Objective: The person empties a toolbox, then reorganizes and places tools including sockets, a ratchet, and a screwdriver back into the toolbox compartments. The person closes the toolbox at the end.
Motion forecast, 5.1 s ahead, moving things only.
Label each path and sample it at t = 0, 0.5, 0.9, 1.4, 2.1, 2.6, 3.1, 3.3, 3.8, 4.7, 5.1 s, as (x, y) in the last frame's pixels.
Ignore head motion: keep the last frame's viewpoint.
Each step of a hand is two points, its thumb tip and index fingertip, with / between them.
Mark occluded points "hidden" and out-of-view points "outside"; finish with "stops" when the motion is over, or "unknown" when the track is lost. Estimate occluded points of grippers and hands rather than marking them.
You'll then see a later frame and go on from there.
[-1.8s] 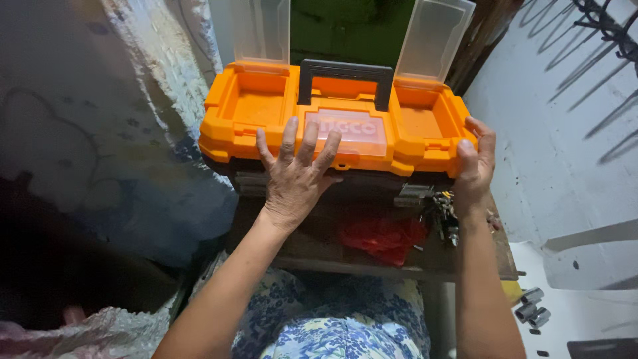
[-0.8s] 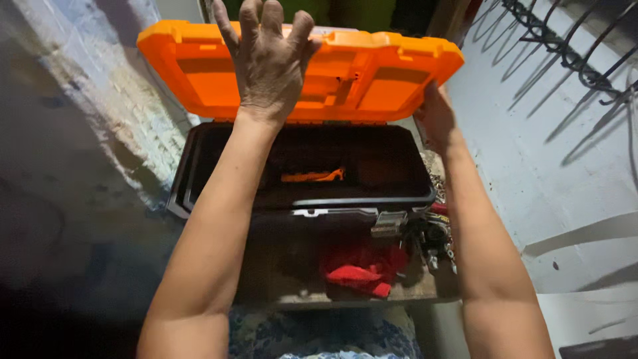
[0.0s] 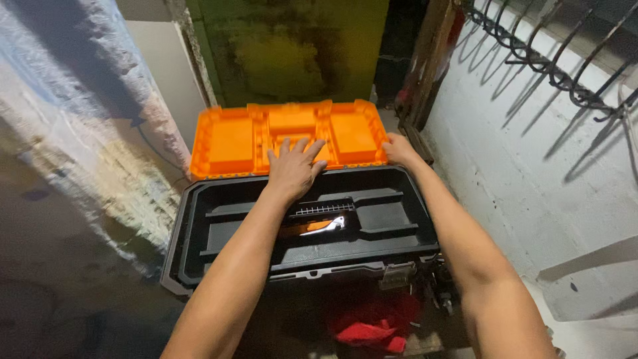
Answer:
orange toolbox lid: (291, 138) (294, 167) stops
black plastic tool tray: (307, 221) (307, 221) (308, 227) (407, 160) outside outside outside outside (490, 295) stops
orange socket set with ratchet: (311, 227) (311, 227) (311, 227) (311, 227) (311, 227) (311, 227) (311, 227) (311, 227) (311, 227) (311, 227) (294, 251)
left hand: (325, 163)/(321, 141) (319, 170)/(315, 149) (312, 155)/(307, 138) (399, 145)/(411, 121) (615, 324)/outside outside/(607, 352) (558, 358)/(585, 343) (553, 358)/(580, 339) (569, 333)/(604, 311) (336, 218)/(337, 201) (263, 227)/(258, 221)
right hand: (380, 143)/(378, 142) (374, 148)/(375, 149) (320, 233)/(316, 216) (434, 173)/(433, 149) outside (542, 358)/(549, 349) outside outside/(532, 356) (570, 296)/(575, 283) (348, 227)/(347, 208) (299, 274)/(287, 246)

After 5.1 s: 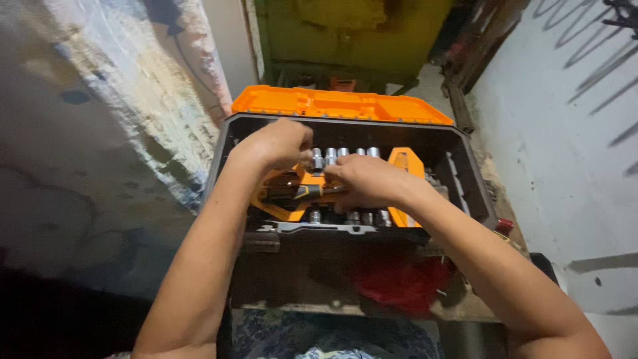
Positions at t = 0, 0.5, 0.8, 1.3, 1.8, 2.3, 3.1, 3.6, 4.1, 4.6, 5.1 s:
orange socket set with ratchet: (334, 189) (337, 188) (339, 181) (341, 175) (386, 157) (552, 198) outside outside outside outside outside
left hand: (309, 159)/(304, 153) (298, 176)/(290, 166) (298, 162)/(292, 157) (299, 146)/(292, 151) (334, 115)/(335, 123) (491, 132)/(482, 140) (596, 247)/(582, 233) (588, 301)/(598, 279) (584, 331)/(599, 309) (591, 331)/(606, 310) (588, 315)/(607, 296)
right hand: (340, 211)/(332, 183) (345, 196)/(344, 182) (358, 188)/(348, 177) (357, 186)/(352, 170) (403, 172)/(400, 151) (567, 217)/(563, 194) outside (559, 344)/(564, 338) (558, 347)/(568, 341) (574, 326)/(588, 323) (577, 305)/(584, 299)

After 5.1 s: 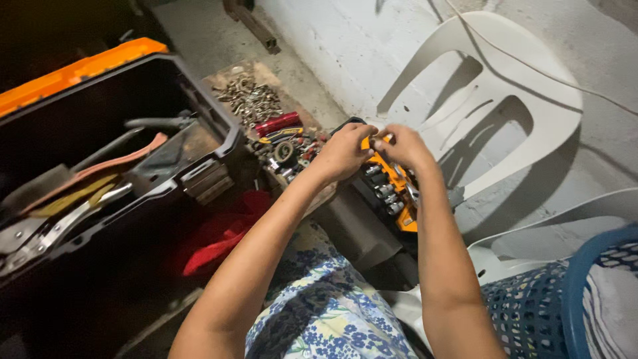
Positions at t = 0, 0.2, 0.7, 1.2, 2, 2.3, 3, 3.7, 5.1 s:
silver locking pliers: (55, 227) (55, 227) (55, 227) (55, 227) (30, 226) (3, 234) outside stops
dark metal pliers: hidden hidden hidden hidden hidden hidden (2, 226) hidden (37, 210)
left hand: (372, 152)/(375, 129) (359, 149)/(365, 127) (330, 151)/(337, 115) (43, 161)/(47, 148) (35, 235)/(38, 227) (41, 236)/(30, 217) outside outside/(8, 174) (18, 227)/(34, 210)
right hand: (378, 146)/(383, 138) (376, 135)/(380, 126) (338, 109)/(333, 98) (99, 167)/(81, 151) (85, 260)/(45, 245) (84, 235)/(58, 236) (35, 192)/(31, 185) (17, 174)/(31, 169) (147, 226)/(162, 219)

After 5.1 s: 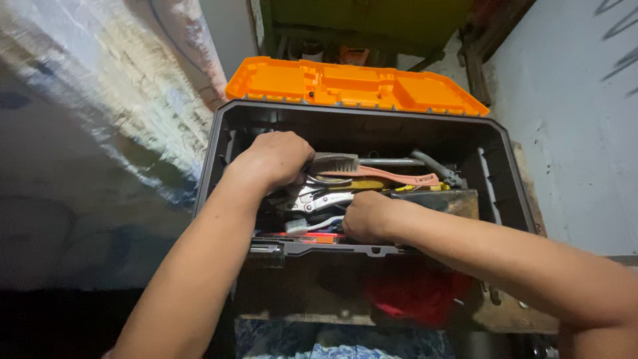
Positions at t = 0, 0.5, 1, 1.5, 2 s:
dark metal pliers: (321, 179) (368, 213) (382, 232) (364, 230) (364, 230)
left hand: (294, 177)/(305, 169) (346, 232)/(342, 215) (357, 249)/(363, 237) (298, 189)/(304, 171) (287, 217)/(299, 162)
right hand: (354, 232)/(363, 231) (375, 142)/(370, 143) (357, 190)/(352, 183) (331, 195)/(331, 182) (326, 206)/(333, 198)

